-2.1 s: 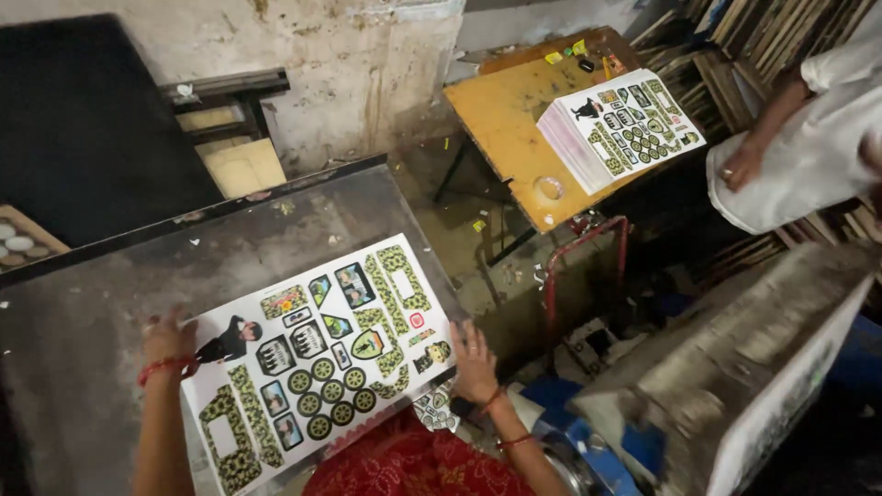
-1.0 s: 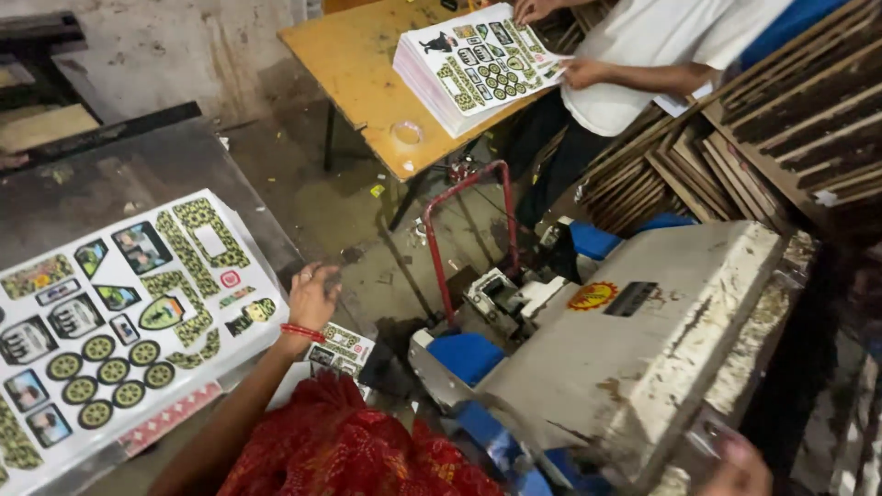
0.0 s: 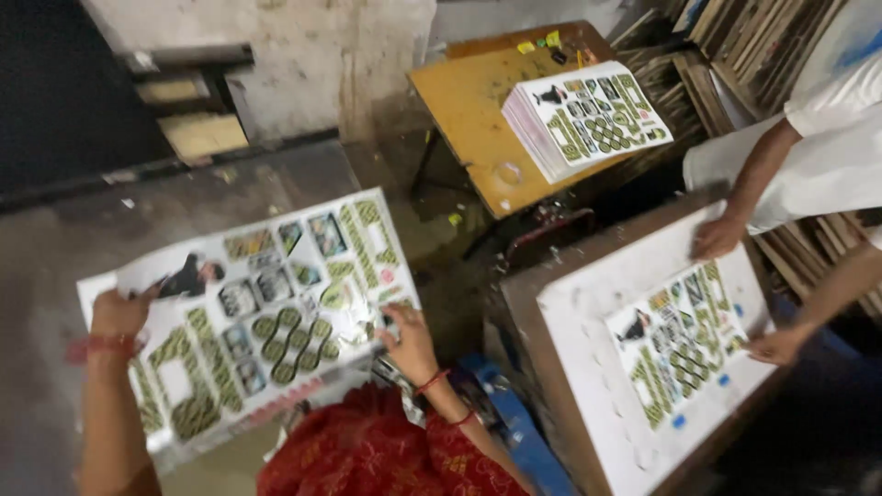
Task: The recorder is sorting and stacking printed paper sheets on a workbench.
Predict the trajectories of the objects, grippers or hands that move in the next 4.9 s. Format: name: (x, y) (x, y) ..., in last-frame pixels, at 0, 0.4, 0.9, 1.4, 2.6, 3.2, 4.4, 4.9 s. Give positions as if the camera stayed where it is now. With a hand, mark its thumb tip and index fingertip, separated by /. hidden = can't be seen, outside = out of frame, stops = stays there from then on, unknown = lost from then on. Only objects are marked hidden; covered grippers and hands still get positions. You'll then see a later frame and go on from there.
camouflage sticker sheet: (262, 310) (235, 322) (235, 321) (235, 321) hidden hidden hidden hidden
camouflage sticker sheet: (678, 338) hidden hidden hidden (229, 307) (232, 310) (317, 312) hidden
camouflage sticker sheet: (595, 113) (595, 113) (595, 113) (595, 113) (595, 113) hidden (667, 370) (286, 298)
left hand: (162, 287)/(148, 301) (118, 281)/(108, 266) (156, 265)/(141, 263) (434, 310)/(432, 291) (122, 322)/(105, 328) (126, 286)/(126, 290) (508, 379)/(511, 364) (170, 296)/(159, 297)
right hand: (379, 330)/(383, 307) (374, 352)/(393, 294) (387, 345)/(402, 318) (669, 465)/(677, 449) (344, 342)/(351, 314) (385, 357)/(407, 318) (589, 375)/(614, 376) (384, 343)/(386, 323)

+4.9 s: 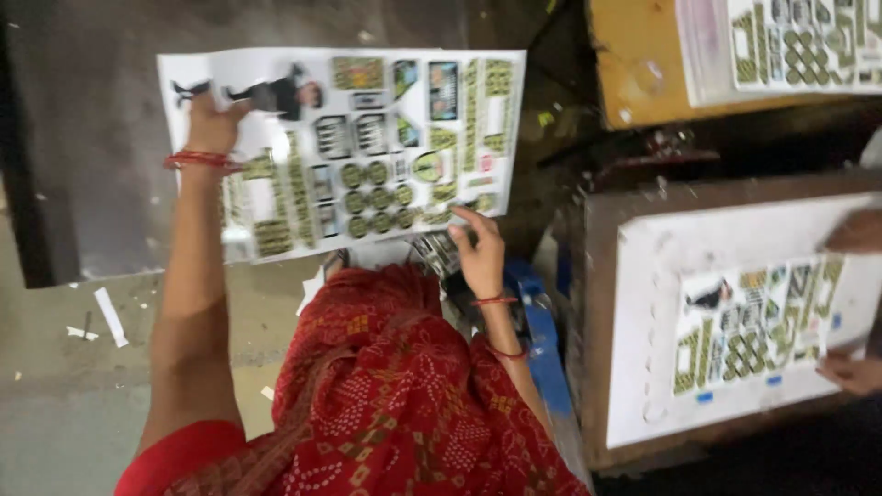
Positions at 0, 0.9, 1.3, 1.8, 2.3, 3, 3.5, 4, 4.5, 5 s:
camouflage sticker sheet: (361, 149) (326, 163) (309, 146) (309, 146) (309, 146) hidden hidden hidden hidden hidden
camouflage sticker sheet: (755, 325) (755, 325) (755, 325) (755, 325) (519, 216) (302, 151) (309, 142) (309, 142) (309, 142) hidden
camouflage sticker sheet: (806, 34) (806, 34) (806, 34) (806, 34) (806, 34) hidden hidden hidden (671, 312) (307, 170)
left hand: (253, 107)/(243, 105) (203, 74)/(197, 62) (453, 202)/(461, 180) (507, 280)/(511, 270) (399, 168)/(391, 161) (198, 85)/(197, 72) (291, 100)/(285, 86) (508, 237)/(514, 221) (554, 283)/(556, 268) (202, 111)/(190, 118)
right hand: (451, 228)/(458, 209) (432, 235)/(463, 201) (539, 350)/(538, 350) (750, 453)/(734, 447) (475, 264)/(483, 246) (419, 234)/(459, 191) (455, 262)/(468, 250) outside (583, 309)/(590, 297) (410, 222)/(421, 200)

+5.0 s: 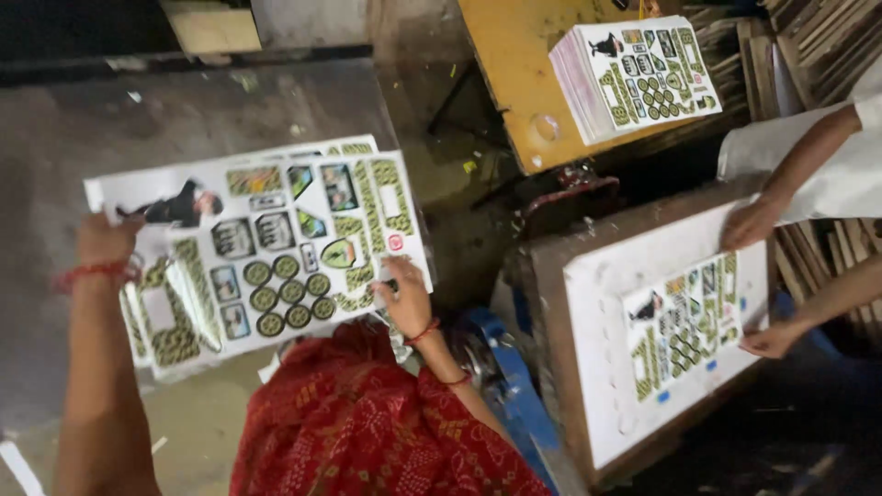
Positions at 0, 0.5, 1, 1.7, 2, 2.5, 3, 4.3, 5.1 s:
camouflage sticker sheet: (265, 255) (265, 252) (249, 227) (249, 227) (249, 227) hidden hidden hidden hidden
camouflage sticker sheet: (685, 324) hidden hidden hidden (603, 312) (259, 258) (255, 248) (285, 232) hidden
camouflage sticker sheet: (648, 73) (648, 73) (648, 73) (648, 73) (648, 73) (648, 73) hidden (701, 370) (262, 258)
left hand: (146, 216)/(133, 224) (137, 195)/(142, 185) (310, 211)/(307, 199) (507, 319)/(510, 302) (515, 304)/(512, 295) (154, 226)/(135, 229) (134, 195)/(139, 192) (508, 330)/(513, 313) (110, 206)/(88, 201)
right hand: (378, 287)/(385, 263) (394, 291)/(416, 263) (432, 343)/(438, 331) (727, 427)/(704, 424) (524, 325)/(532, 316) (367, 287)/(374, 258) (394, 301)/(418, 264) (647, 366)/(648, 373) (341, 283)/(354, 237)

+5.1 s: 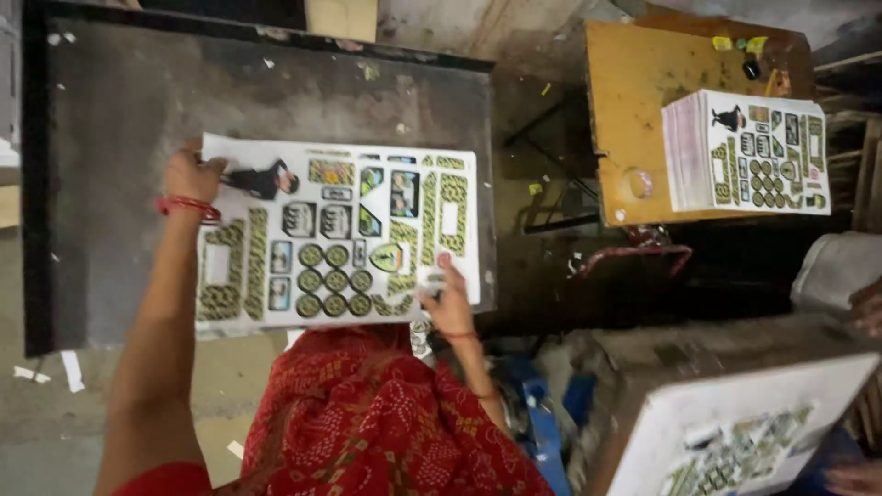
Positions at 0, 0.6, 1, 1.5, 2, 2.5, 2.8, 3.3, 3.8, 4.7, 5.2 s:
camouflage sticker sheet: (335, 234) (340, 238) (313, 194) (313, 194) (313, 194) hidden hidden hidden hidden hidden hidden
camouflage sticker sheet: (737, 452) hidden hidden hidden (550, 315) (351, 211) (368, 228) (333, 206) (333, 206) (333, 206) hidden
camouflage sticker sheet: (766, 154) (766, 154) (766, 154) (766, 154) (766, 154) hidden hidden hidden hidden (439, 229) (334, 211)
left hand: (228, 160)/(210, 150) (244, 146)/(237, 142) (466, 275)/(478, 260) (512, 332)/(520, 322) (474, 264)/(465, 258) (234, 143)/(212, 125) (254, 141)/(257, 132) (341, 170)/(338, 153) (509, 288)/(516, 271) (332, 173)/(317, 159) (229, 143)/(232, 130)
right hand: (417, 291)/(441, 250) (456, 318)/(487, 289) (507, 403)/(503, 398) outside (486, 339)/(500, 320) (417, 289)/(438, 260) (450, 307)/(486, 267) (464, 338)/(477, 324) outside (464, 303)/(471, 285) (450, 304)/(479, 263)

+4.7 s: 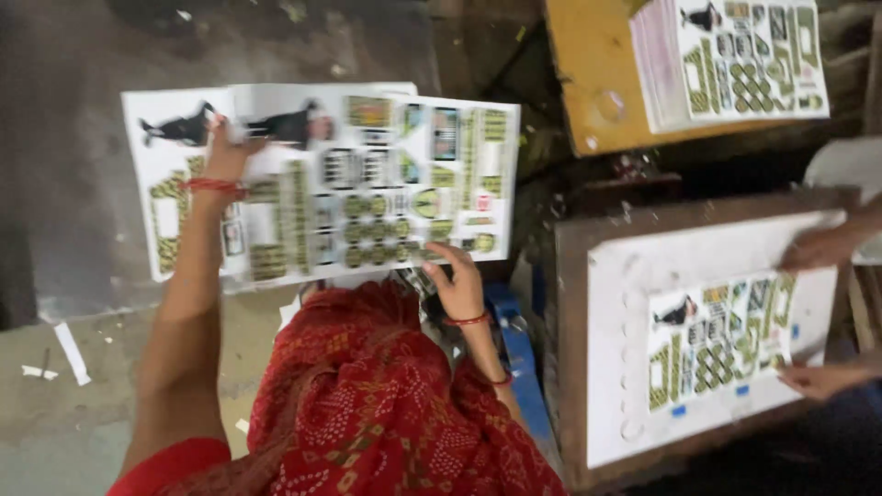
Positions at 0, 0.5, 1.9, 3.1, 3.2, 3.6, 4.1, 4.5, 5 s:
camouflage sticker sheet: (369, 182) (266, 186) (327, 184) hidden hidden hidden hidden hidden hidden
camouflage sticker sheet: (719, 335) hidden (737, 402) (292, 207) (286, 206) (270, 164) (270, 164) (270, 164) hidden
camouflage sticker sheet: (751, 58) (751, 58) hidden hidden hidden hidden hidden (663, 348) (306, 183)
left hand: (269, 145)/(253, 133) (158, 129)/(158, 115) (530, 320)/(539, 304) (153, 121)/(162, 114) (154, 123)/(161, 118) (351, 170)/(345, 147) (488, 269)/(499, 256) (524, 310)/(530, 295) (196, 144)/(183, 136)
right hand: (421, 263)/(427, 243) (419, 269)/(443, 222) (680, 395)/(680, 393) (409, 258)/(437, 220) (408, 259)/(437, 223) (451, 314)/(457, 303) outside (579, 330)/(601, 327) (403, 255)/(410, 235)

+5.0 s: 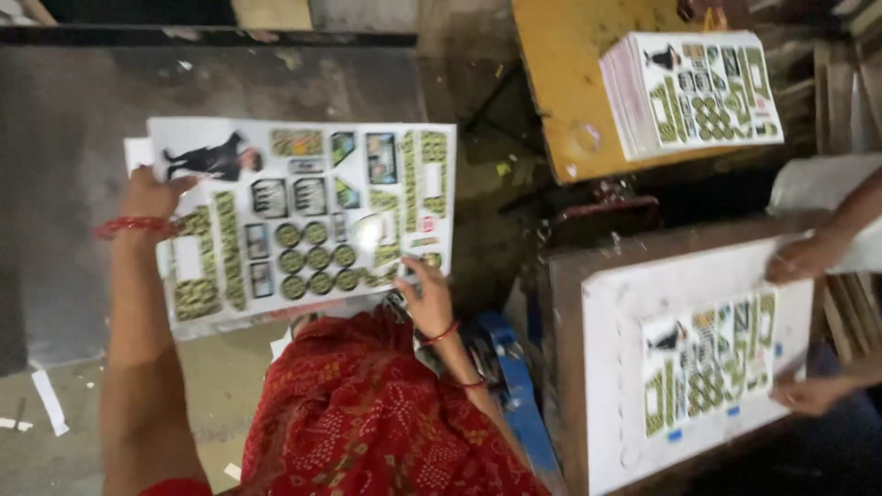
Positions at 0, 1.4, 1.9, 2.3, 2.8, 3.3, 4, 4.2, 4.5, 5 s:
camouflage sticker sheet: (710, 358) hidden (709, 419) (417, 241) (263, 210) (288, 206) (288, 206) (288, 206) (288, 206) hidden
camouflage sticker sheet: (706, 90) (706, 90) (706, 90) (706, 90) (706, 90) (706, 90) (706, 90) (706, 90) (616, 331) (259, 221)
left hand: (201, 178)/(188, 171) (471, 276)/(478, 260) (524, 354)/(533, 335) (315, 209)/(316, 187) (148, 142)/(138, 122) (190, 139)/(183, 133) (501, 282)/(507, 266) (524, 329)/(529, 316) (523, 311)/(521, 295) (162, 161)/(128, 156)
right hand: (399, 281)/(406, 262) outside (620, 382)/(615, 387) (449, 301)/(457, 282) (388, 283)/(425, 226) (414, 290)/(442, 263) outside (724, 459)/(700, 465) (530, 340)/(543, 323) (369, 262)/(377, 232)

